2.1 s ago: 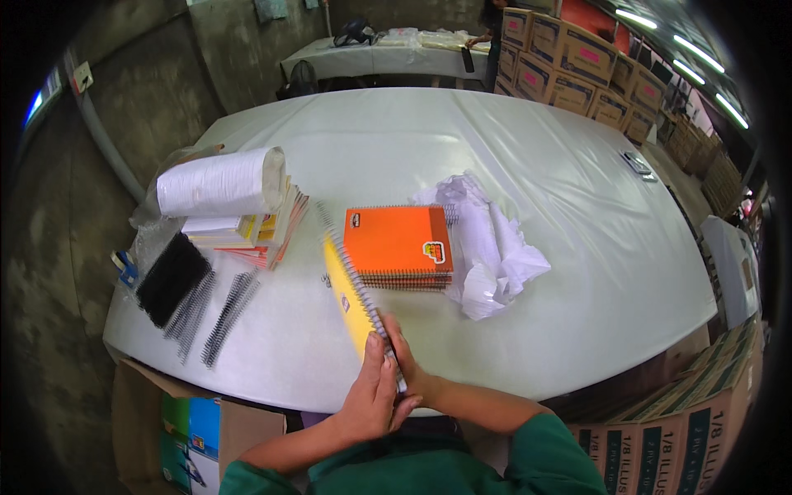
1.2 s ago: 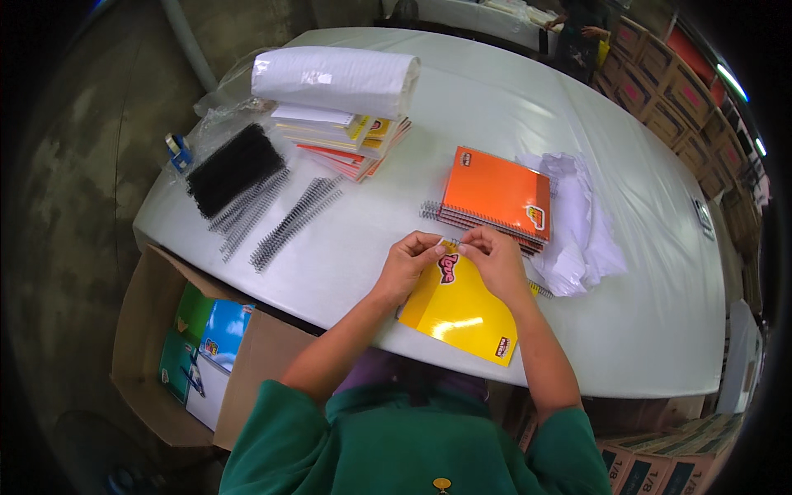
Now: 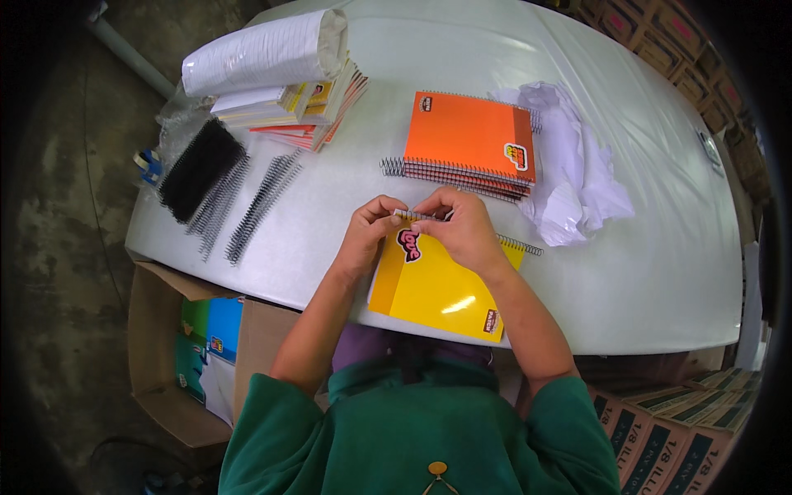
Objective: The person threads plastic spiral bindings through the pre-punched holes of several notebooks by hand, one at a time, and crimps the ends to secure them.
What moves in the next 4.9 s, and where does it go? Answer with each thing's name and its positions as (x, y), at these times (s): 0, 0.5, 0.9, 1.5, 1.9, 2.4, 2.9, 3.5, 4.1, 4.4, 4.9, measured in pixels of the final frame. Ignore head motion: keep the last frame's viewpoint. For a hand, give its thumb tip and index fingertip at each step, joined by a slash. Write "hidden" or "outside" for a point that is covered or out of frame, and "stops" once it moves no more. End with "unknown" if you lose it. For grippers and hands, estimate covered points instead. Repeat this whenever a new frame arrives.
yellow spiral notebook: (443, 280) (450, 286) (464, 291) (473, 127) stops
left hand: (398, 220)/(403, 212) (398, 227)/(393, 222) (406, 239)/(406, 232) (414, 128)/(408, 122) (361, 99)/(355, 86) (269, 120)/(262, 94) (278, 117)/(272, 91) (277, 121)/(269, 95) (280, 125)/(271, 98) (274, 129)/(267, 105) (273, 132)/(266, 110)
right hand: (416, 227)/(422, 214) (416, 233)/(418, 219) (426, 234)/(426, 218) (520, 159)/(529, 151) (519, 169)/(543, 155) outside (513, 105)/(476, 52) (535, 41)/(530, 32) (500, 31)/(511, 22) (491, 55)/(491, 36) (464, 73)/(477, 54)

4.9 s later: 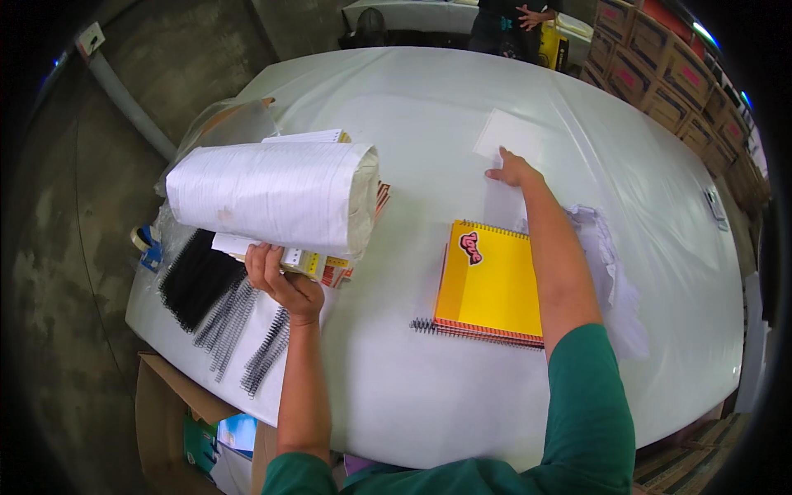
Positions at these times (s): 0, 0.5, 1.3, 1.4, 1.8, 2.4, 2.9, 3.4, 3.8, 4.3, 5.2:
white wrapped paper bundle: (272, 196) (270, 195) (256, 197) (256, 197) (256, 197) (284, 153) (307, 149) (312, 119) (280, 160) (289, 157) (289, 157)
yellow cover sheet: (507, 137) (494, 180) outside hidden (213, 256) (151, 226) (243, 240) hidden hidden hidden hidden
yellow spiral notebook: (257, 249) (248, 255) (209, 322) (209, 322) (209, 322) (209, 322) (210, 305) (213, 286) outside (419, 415) (441, 409)
left hand: (287, 270)/(278, 246) (290, 268)/(280, 241) (292, 262)/(278, 236) (292, 269)/(274, 241) (182, 276)/(181, 255) (165, 228)/(170, 229) (280, 223)/(263, 192) (197, 260)/(194, 232) (218, 434)/(218, 413) (370, 396)/(360, 368) (293, 307)/(276, 294)
right hand: (488, 170)/(501, 145) (502, 190)/(510, 166) (544, 156)/(538, 128) (500, 220)/(496, 187) (379, 274)/(424, 211) (329, 140)/(380, 134) (336, 131)/(363, 126) (378, 95)/(381, 101) (346, 151)/(397, 135) (465, 401)/(471, 374) (483, 407)/(476, 386)

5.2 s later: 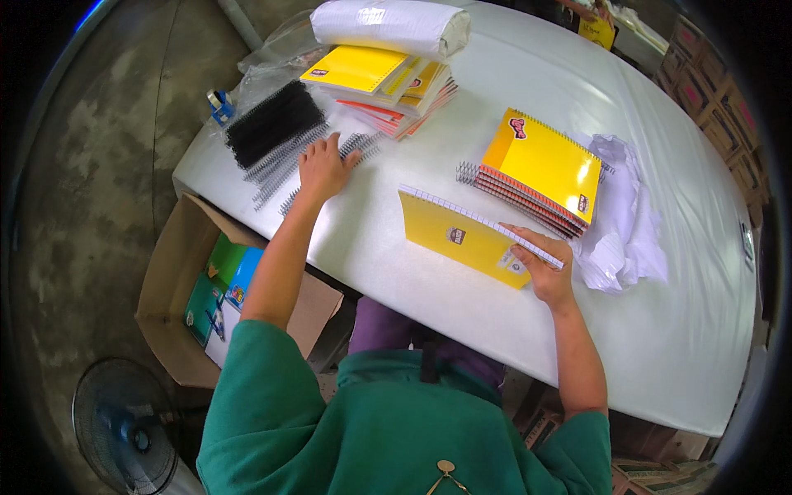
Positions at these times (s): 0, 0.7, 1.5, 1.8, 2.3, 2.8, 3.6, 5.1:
yellow spiral notebook: (473, 239) (484, 230) (483, 228) (468, 231) (461, 244) (457, 250) (446, 283) (423, 273)
black spiral coil: hidden (337, 177) (395, 164) (396, 166) (394, 182) (404, 194) (372, 209) (402, 233)
left hand: (355, 152)/(343, 140) (382, 150)/(386, 161) (405, 177)/(412, 164) (398, 188)/(405, 169) (400, 192)/(412, 170) (402, 206)/(403, 188) (415, 295)/(388, 214) (437, 325)/(436, 264)
right hand: (511, 258)/(509, 231) (521, 244)/(523, 220) (514, 251)/(512, 230) (500, 255)/(497, 228) (495, 270)/(489, 243) (491, 284)/(489, 258) (472, 305)/(473, 279) (445, 293)/(443, 258)

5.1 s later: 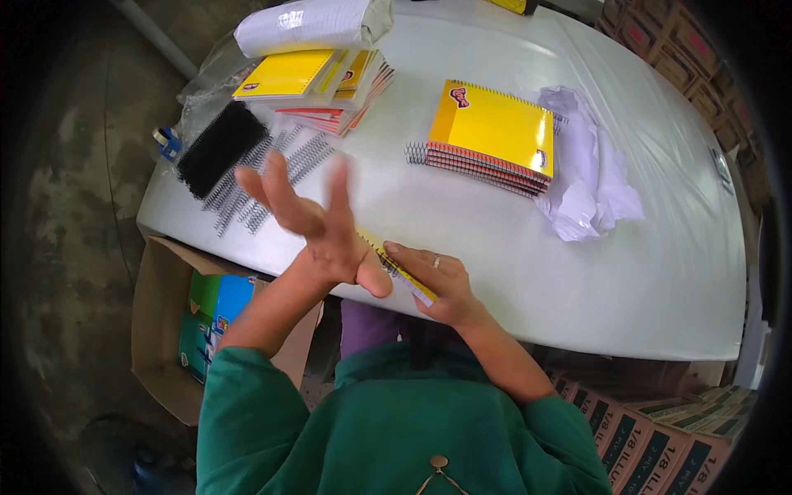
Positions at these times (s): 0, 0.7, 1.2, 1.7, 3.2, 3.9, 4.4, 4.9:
white wrapped paper bundle: (313, 25) (313, 25) (313, 25) (313, 25) (313, 25) (296, 35) (303, 34) (294, 34)
yellow spiral notebook: (386, 264) (349, 227) (476, 192) (453, 260) (494, 127) (482, 127) stops
yellow spiral notebook: (285, 74) (285, 74) (285, 74) (285, 74) (285, 74) (278, 72) (240, 83) (360, 206)
black spiral coil: (353, 229) (343, 211) (475, 178) (481, 215) (476, 159) hidden hidden hidden
left hand: (412, 312)/(391, 252) (416, 331)/(412, 252) (417, 265)/(422, 213) (429, 207)/(432, 197) (283, 97)/(287, 80) (240, 90)/(253, 70) (178, 120)/(189, 87) (298, 221)/(296, 205)
right hand: (413, 278)/(400, 244) (400, 279)/(387, 240) (420, 273)/(445, 200) (448, 218)/(453, 202) (516, 166)/(558, 148) (330, 52)/(379, 3) (328, 39)/(306, 23) (397, 191)/(400, 161)

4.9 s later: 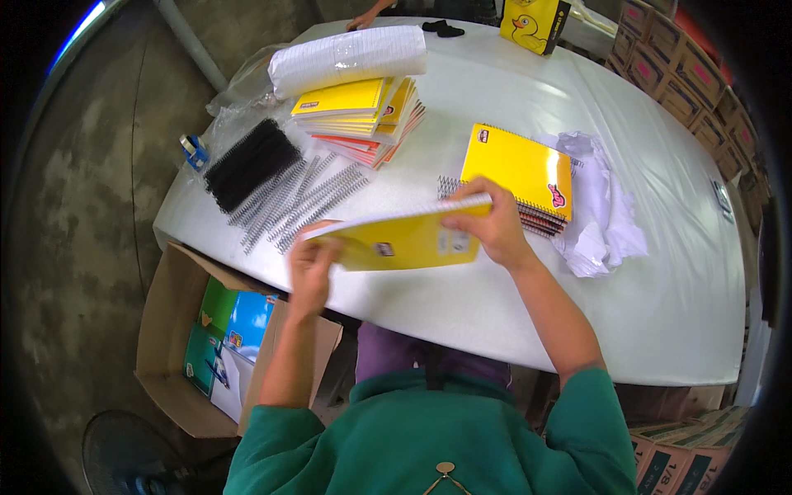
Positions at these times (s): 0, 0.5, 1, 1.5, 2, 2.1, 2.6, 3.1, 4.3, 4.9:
yellow spiral notebook: (402, 236) (444, 248) (461, 238) (456, 240) (445, 245) (445, 245) (437, 250) (438, 249) (430, 303) (431, 313)
black spiral coil: hidden hidden (347, 222) (344, 227) (332, 219) (328, 214) (351, 193) (362, 196) (358, 313) (372, 264)
left hand: (338, 245)/(337, 229) (350, 199)/(347, 190) (373, 192)/(376, 204) (373, 187)/(369, 214) (370, 188)/(358, 208) (374, 200)/(361, 199) (370, 208)/(382, 186) (373, 199)/(383, 178) (406, 347)/(384, 268) (422, 320)/(377, 232)
right hand: (440, 225)/(444, 198) (480, 260)/(473, 239) (493, 246)/(490, 225) (487, 254)/(485, 234) (483, 265)/(475, 245) (482, 264)/(474, 244) (470, 269)/(463, 246) (472, 272)/(466, 246) (457, 325)/(442, 311) (462, 328)/(456, 306)

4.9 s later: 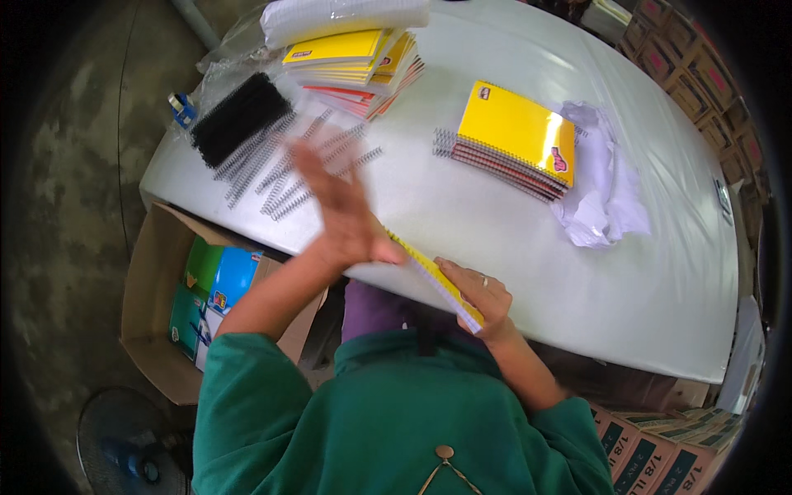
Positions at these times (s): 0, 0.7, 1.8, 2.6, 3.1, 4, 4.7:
yellow spiral notebook: (421, 270) (428, 236) (401, 221) (470, 271) (462, 272) (527, 127) (525, 121)
black spiral coil: (359, 213) (386, 186) (400, 201) (517, 237) (501, 237) (543, 101) (539, 94)
left hand: (411, 277)/(365, 178) (412, 310)/(397, 224) (442, 306)/(444, 251) (442, 201)/(446, 190) (432, 208)/(434, 198) (466, 112)/(461, 111) (332, 74)/(341, 49)
right hand: (454, 288)/(448, 262) (452, 277)/(454, 247) (427, 279)/(430, 230) (461, 214)/(458, 193) (443, 222)/(459, 210) (570, 162)/(572, 154) (555, 165)/(586, 152)

